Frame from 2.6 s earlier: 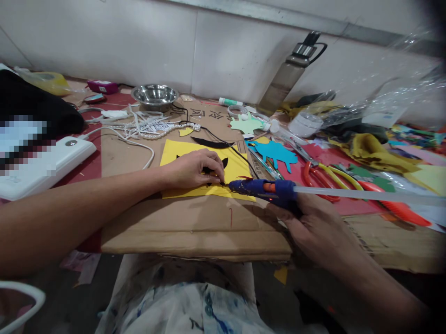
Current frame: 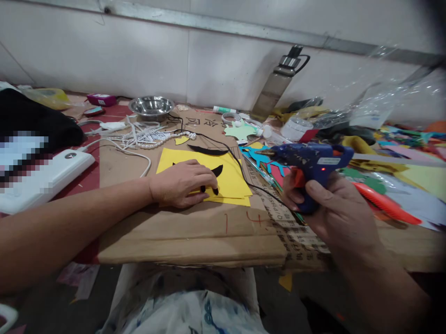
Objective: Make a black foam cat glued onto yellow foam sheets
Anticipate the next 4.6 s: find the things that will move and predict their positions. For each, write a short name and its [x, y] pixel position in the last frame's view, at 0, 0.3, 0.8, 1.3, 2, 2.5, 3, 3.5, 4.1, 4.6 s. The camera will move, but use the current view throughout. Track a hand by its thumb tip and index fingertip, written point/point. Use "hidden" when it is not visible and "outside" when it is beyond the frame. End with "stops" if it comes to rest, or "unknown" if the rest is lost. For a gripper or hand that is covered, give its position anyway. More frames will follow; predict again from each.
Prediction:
blue hot glue gun: [312, 161] [316, 126] [280, 95] [272, 113] [274, 113] [267, 118] [264, 151] [250, 174] [247, 180] [243, 178]
left hand: [208, 195]/[215, 193] [212, 196]/[216, 193] [212, 199]/[219, 188] [221, 185]/[223, 179] [207, 187]/[210, 178] [207, 187]/[204, 189] [201, 166]/[200, 171] [202, 167]/[201, 171] stops
right hand: [303, 181]/[301, 176] [303, 148]/[303, 146] [267, 111]/[271, 114] [262, 125]/[266, 125] [262, 126]/[266, 124] [255, 133]/[260, 131] [255, 167]/[254, 160] [249, 185]/[255, 188] [249, 188]/[240, 179] [243, 187]/[243, 186]

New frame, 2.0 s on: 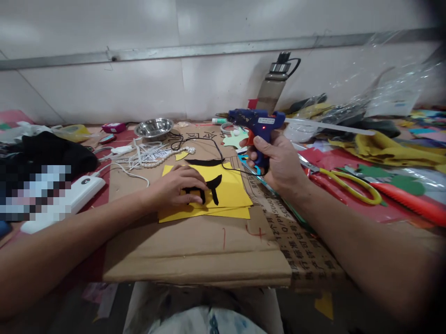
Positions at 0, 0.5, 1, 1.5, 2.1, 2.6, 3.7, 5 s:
blue hot glue gun: [260, 124] [253, 130] [256, 162] [247, 185] [245, 192] [241, 190] [242, 193] [243, 195]
left hand: [204, 202]/[208, 191] [205, 201]/[204, 203] [199, 180]/[198, 185] [200, 181]/[200, 185] [200, 182]/[201, 186] [201, 183]/[201, 187] [202, 183]/[201, 188] [203, 191]/[201, 195]
right hand: [250, 137]/[255, 135] [242, 146]/[250, 143] [248, 179]/[247, 171] [246, 196]/[254, 199] [248, 200]/[239, 191] [241, 199]/[241, 198] [243, 200]/[239, 196] [244, 202]/[240, 200]

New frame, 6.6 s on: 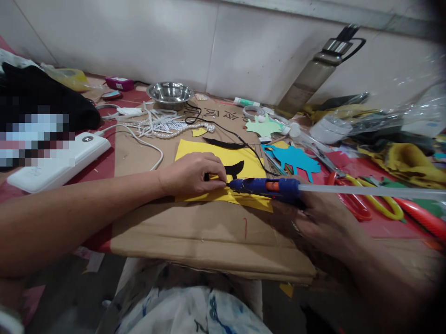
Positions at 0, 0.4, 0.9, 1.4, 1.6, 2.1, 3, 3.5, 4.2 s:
blue hot glue gun: [274, 188] [276, 190] [274, 189] [275, 190] [276, 190] [276, 191] [278, 193] [280, 194] [278, 199]
left hand: [224, 184]/[225, 187] [224, 181]/[223, 183] [225, 182]/[224, 185] [208, 176]/[225, 184] [207, 177]/[224, 185] [208, 177]/[223, 186] stops
right hand: [274, 196]/[265, 190] [276, 198]/[267, 192] [276, 197]/[268, 190] [276, 196]/[268, 191] [277, 197]/[266, 191] [276, 198]/[265, 191] [278, 198]/[270, 199] [280, 200]/[276, 202] [283, 201]/[265, 200]

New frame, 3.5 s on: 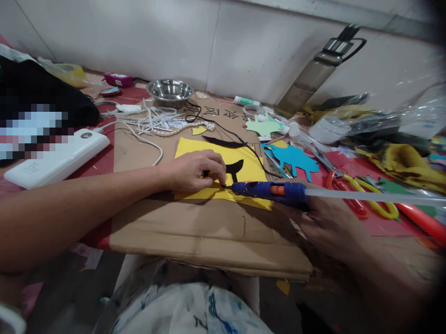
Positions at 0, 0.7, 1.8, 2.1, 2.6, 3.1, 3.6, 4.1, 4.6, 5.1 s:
blue hot glue gun: [279, 192] [276, 198] [309, 178] [318, 172] [343, 129] [326, 134] [322, 138] [321, 136] [313, 140] [307, 140]
left hand: [210, 177]/[224, 188] [210, 177]/[223, 188] [209, 182]/[223, 189] [209, 185]/[218, 192] [204, 182]/[222, 176] [211, 180]/[224, 178] [213, 170]/[220, 156] [210, 128]/[194, 147] [232, 185]/[236, 174] [229, 186]/[239, 171]
right hand: [278, 198]/[275, 200] [281, 199]/[264, 199] unknown

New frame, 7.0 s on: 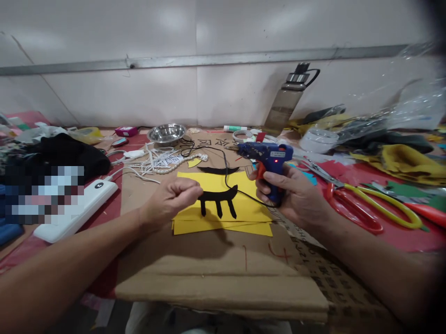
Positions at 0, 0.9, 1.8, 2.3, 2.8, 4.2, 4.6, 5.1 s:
blue hot glue gun: [270, 157] [320, 105] [272, 151] [274, 163] [258, 186] [259, 201] [260, 207] [255, 207]
black foam cutout with three legs: [217, 197] [222, 190] [228, 190] [226, 190] [221, 190] [226, 190] [228, 191] [224, 181]
yellow foam sheet: [220, 197] [219, 188] [223, 190] [222, 191] [222, 191] [222, 191] [222, 191] [222, 187]
left hand: [207, 187]/[180, 204] [208, 186]/[207, 171] [221, 212]/[222, 200] [214, 189]/[214, 191] [214, 182]/[214, 186] [214, 183]/[216, 181] [217, 182]/[218, 180] [210, 178]/[210, 179]
right hand: [261, 173]/[264, 169] [290, 126]/[303, 122] [258, 165]/[259, 161] [263, 180]/[263, 178] [255, 196]/[252, 188] [262, 206]/[249, 198] [264, 210]/[253, 202] [261, 213]/[250, 201]

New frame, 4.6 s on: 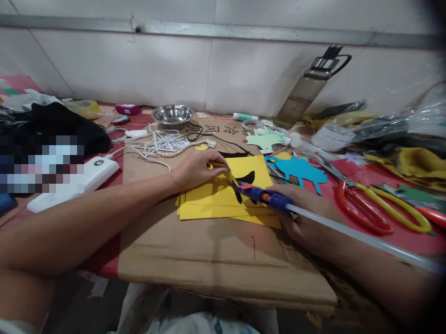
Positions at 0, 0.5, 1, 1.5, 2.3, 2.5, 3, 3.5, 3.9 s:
blue hot glue gun: [270, 199] [267, 198] [258, 203] [265, 195] [278, 183] [279, 183] [277, 189] [283, 184] [284, 184]
black foam cutout with three legs: [238, 180] [236, 169] [238, 172] [238, 171] [245, 167] [246, 167] [246, 167] [248, 167] [248, 172]
yellow foam sheet: [229, 181] [229, 175] [230, 178] [231, 178] [237, 179] stops
left hand: [227, 170]/[227, 168] [220, 165]/[220, 165] [223, 167]/[223, 167] [227, 167]/[227, 167] [237, 171]/[239, 168] [237, 172]/[238, 170] [239, 171]/[239, 170] [242, 170]/[243, 169] [238, 168]/[244, 167]
right hand: [275, 202]/[264, 193] [273, 204]/[262, 191] [268, 210]/[258, 197] [272, 199]/[261, 190] [274, 188]/[272, 179] [278, 188]/[275, 179] [280, 193]/[272, 185] [280, 191]/[280, 187] [282, 191]/[290, 197]

